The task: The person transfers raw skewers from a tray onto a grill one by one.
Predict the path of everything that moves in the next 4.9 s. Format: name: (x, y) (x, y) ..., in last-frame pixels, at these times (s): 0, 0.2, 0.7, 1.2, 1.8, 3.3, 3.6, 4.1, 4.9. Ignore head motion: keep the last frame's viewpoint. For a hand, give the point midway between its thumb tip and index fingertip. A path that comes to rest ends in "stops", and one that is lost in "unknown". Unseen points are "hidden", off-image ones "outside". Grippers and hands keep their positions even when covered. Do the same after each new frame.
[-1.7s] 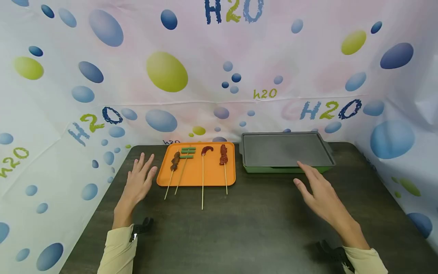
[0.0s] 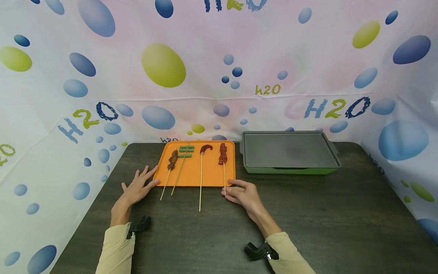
red meat skewer: (223, 155) (222, 155) (221, 156) (219, 152) (233, 142) (256, 145) stops
right hand: (227, 186) (224, 185) (224, 185) (224, 184) (236, 181) (266, 174) (264, 170) (224, 186) (208, 189)

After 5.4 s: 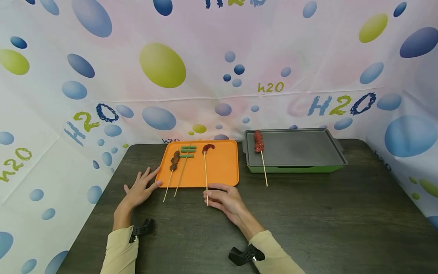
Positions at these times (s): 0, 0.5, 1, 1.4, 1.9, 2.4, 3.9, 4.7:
curved octopus tentacle skewer: (206, 150) (205, 151) (205, 146) (210, 136) (221, 130) (250, 119) (274, 136) (272, 137)
right hand: (207, 189) (210, 190) (211, 191) (214, 191) (231, 189) (256, 181) (283, 181) (270, 175)

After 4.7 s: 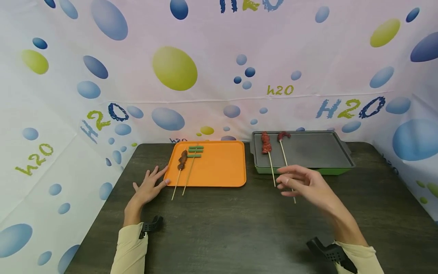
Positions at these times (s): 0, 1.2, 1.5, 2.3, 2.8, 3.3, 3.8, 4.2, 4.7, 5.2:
green bean skewer: (195, 152) (195, 152) (194, 152) (198, 151) (203, 146) (216, 140) (238, 128) (261, 123) (286, 122) (304, 127)
right hand: (279, 176) (190, 185) (188, 183) (197, 183) (207, 188) (223, 190) (250, 177) (273, 170) (296, 169) (313, 171)

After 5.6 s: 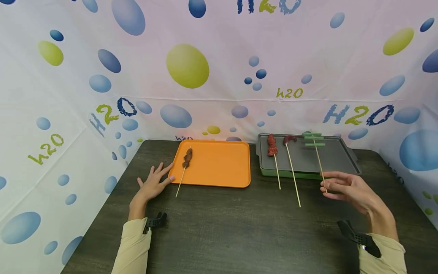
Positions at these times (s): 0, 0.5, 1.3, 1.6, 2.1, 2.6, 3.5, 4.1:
right hand: (323, 179) (323, 181) (324, 166) (294, 165) (249, 182) (206, 187) (182, 182) (183, 179)

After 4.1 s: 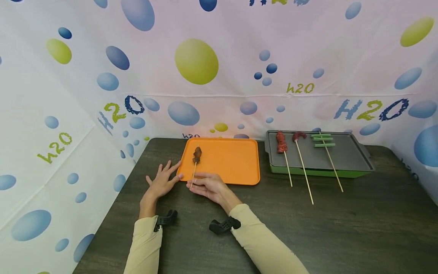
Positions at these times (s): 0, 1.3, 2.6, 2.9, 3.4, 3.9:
brown meat skewer: (197, 156) (211, 153) (262, 142) (281, 132) (316, 128) (347, 131)
right hand: (191, 177) (214, 188) (275, 183) (294, 176) (327, 170) (355, 169)

